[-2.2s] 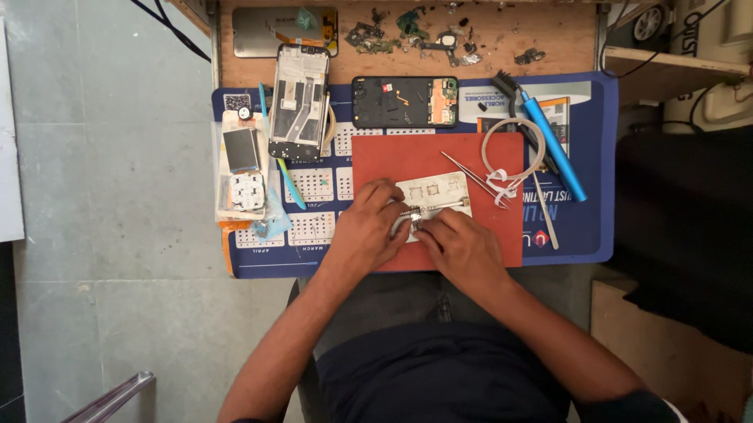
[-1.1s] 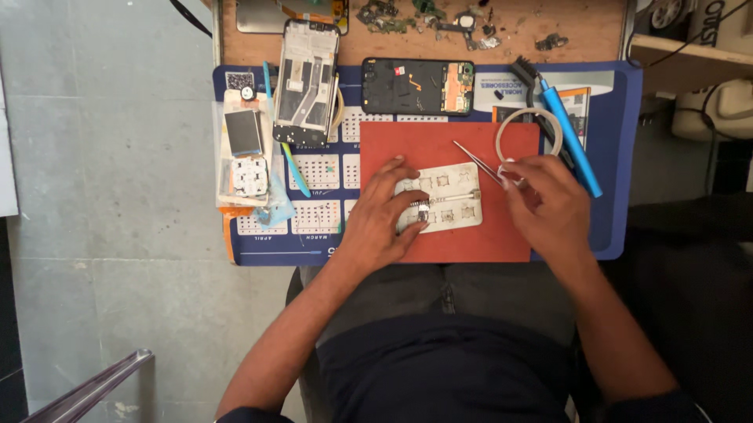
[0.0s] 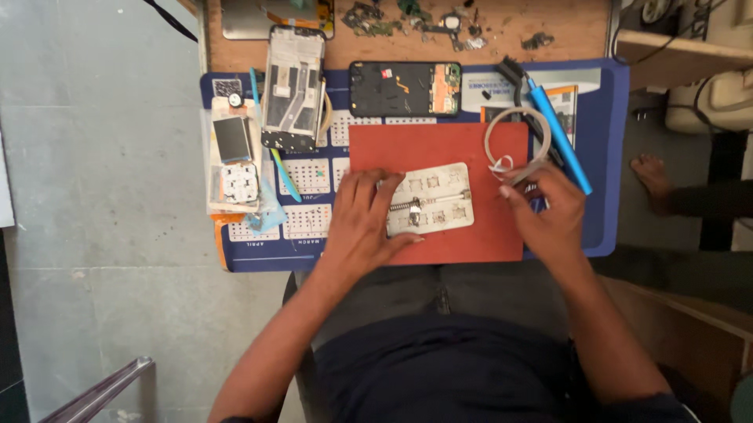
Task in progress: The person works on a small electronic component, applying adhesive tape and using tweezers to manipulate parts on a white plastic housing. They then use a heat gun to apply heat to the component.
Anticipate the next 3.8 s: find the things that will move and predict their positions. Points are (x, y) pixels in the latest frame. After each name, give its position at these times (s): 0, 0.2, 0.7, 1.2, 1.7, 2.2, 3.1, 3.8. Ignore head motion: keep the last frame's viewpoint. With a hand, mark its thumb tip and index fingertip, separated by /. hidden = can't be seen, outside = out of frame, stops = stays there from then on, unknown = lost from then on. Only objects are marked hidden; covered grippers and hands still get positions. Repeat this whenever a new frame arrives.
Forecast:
metal tweezers: (524, 176) (550, 168) (538, 215) (518, 227) (504, 228) (501, 230) (502, 226) (461, 184)
left hand: (417, 245)/(400, 177) (406, 240)/(404, 169) (410, 230)/(415, 189) (408, 233)/(408, 196) (407, 229)/(404, 199) (404, 227)/(402, 193) (410, 207)/(408, 200) (417, 210)/(416, 204)
right hand: (507, 185)/(514, 173) (528, 181)/(531, 175) (519, 206)/(529, 204) (501, 219)/(503, 209) (492, 224)/(491, 216) (492, 226)/(490, 218) (493, 224)/(489, 209) (439, 196)/(444, 190)

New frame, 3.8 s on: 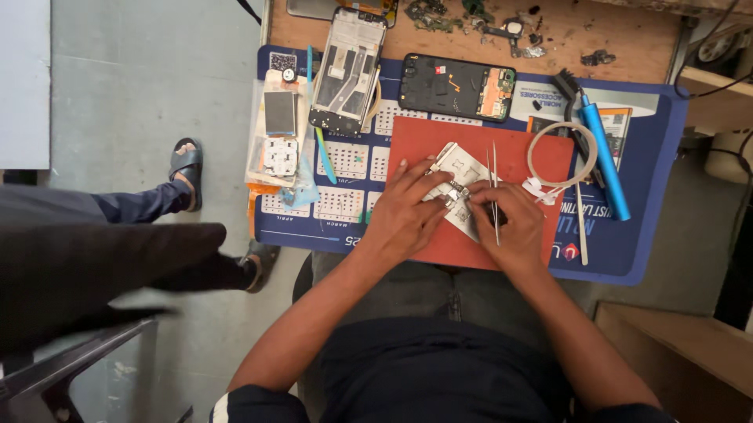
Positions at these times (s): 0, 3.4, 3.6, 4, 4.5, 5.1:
metal tweezers: (494, 194) hidden hidden (548, 242) (492, 254) (488, 248)
left hand: (445, 213)/(445, 206) (427, 221)/(437, 189) (428, 216)/(436, 179) (427, 221)/(434, 184) (429, 220)/(435, 178) (427, 219)/(434, 177)

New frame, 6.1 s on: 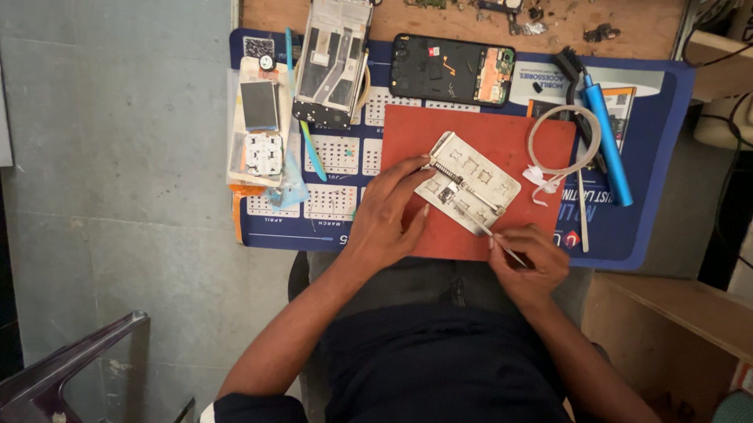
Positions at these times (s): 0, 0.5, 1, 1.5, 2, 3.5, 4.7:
metal tweezers: (493, 237) (489, 229) (489, 230) (501, 224) (521, 228) (498, 246) (491, 248)
left hand: (423, 210)/(430, 170) (423, 209)/(430, 172) (423, 212)/(430, 172) (426, 209)/(439, 160) (447, 217)/(445, 149) (464, 226)/(436, 161) (463, 227)/(436, 163)
right hand: (491, 236)/(500, 235) (489, 231)/(498, 231) (490, 232)/(499, 231) (505, 226)/(513, 224) (524, 238)/(529, 225) (500, 249)/(509, 248) (495, 252)/(497, 249)

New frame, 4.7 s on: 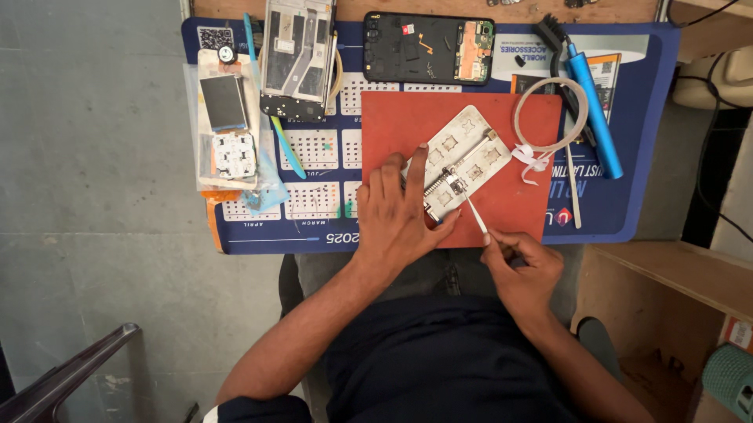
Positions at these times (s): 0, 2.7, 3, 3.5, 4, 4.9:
white circuit board holder with clamped component: (456, 163) (441, 164) (441, 164) (447, 157) (451, 161) (453, 164)
metal tweezers: (484, 230) (495, 210) (482, 203) (476, 198) (481, 205) (480, 230)
right hand: (487, 234)/(489, 230) (492, 219)/(500, 205) (481, 212)/(489, 209) (474, 207)/(476, 201) (477, 206)/(481, 207) (469, 211)/(472, 210)

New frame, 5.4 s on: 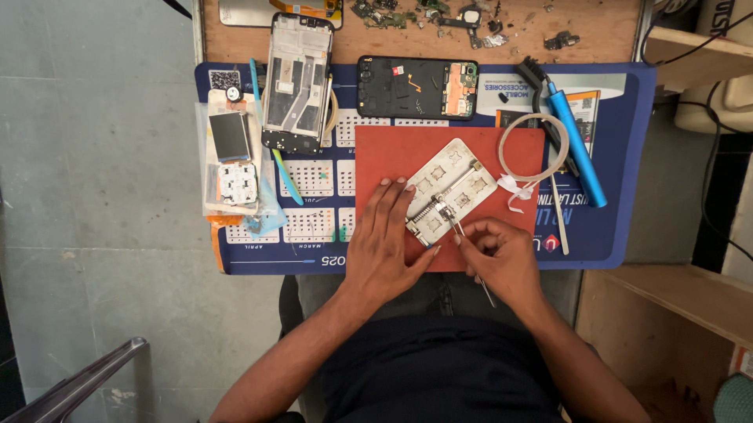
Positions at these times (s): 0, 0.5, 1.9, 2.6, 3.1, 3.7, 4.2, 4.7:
white circuit board holder with clamped component: (446, 192) (446, 192) (446, 192) (446, 192) (446, 193) (444, 192) (424, 205) (439, 174)
metal tweezers: (473, 261) (472, 261) (462, 241) (460, 239) (461, 240) (473, 240) (536, 215) (514, 222)
left hand: (434, 247)/(409, 188) (434, 247)/(408, 188) (433, 247)/(410, 189) (435, 252)/(437, 221) (434, 252)/(437, 221) (430, 250)/(429, 219) (369, 232)/(414, 210) (392, 156)/(428, 144)
right hand: (459, 241)/(462, 238) (458, 243)/(462, 239) (460, 244)/(462, 242) (458, 241)/(462, 239) (459, 242)/(463, 239) (473, 244)/(475, 238) (528, 225)/(534, 200) (512, 235)/(518, 207)

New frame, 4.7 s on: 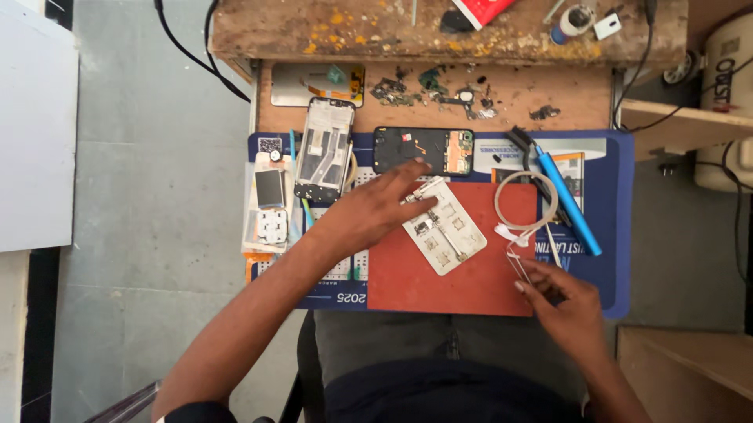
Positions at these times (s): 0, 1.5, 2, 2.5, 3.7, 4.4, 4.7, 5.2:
metal tweezers: (521, 273) hidden (490, 255) (506, 222) (477, 292) (466, 295) (465, 287) (465, 288)
black heat gun: hidden (153, 29) (309, 107) (442, 173) (397, 187) stops
left hand: (402, 210)/(433, 199) (123, 51)/(115, 23) (395, 219)/(397, 221) (417, 264)/(385, 188) (430, 235)/(427, 215) (432, 233)/(425, 209) (430, 231)/(427, 217) (432, 232)/(428, 216)
right hand: (520, 285)/(525, 259) (619, 286)/(620, 279) (440, 269)/(445, 225) (434, 230)/(443, 183) (483, 301)/(475, 285) (470, 297)/(466, 297) (470, 293)/(467, 295) (469, 289)/(467, 292)

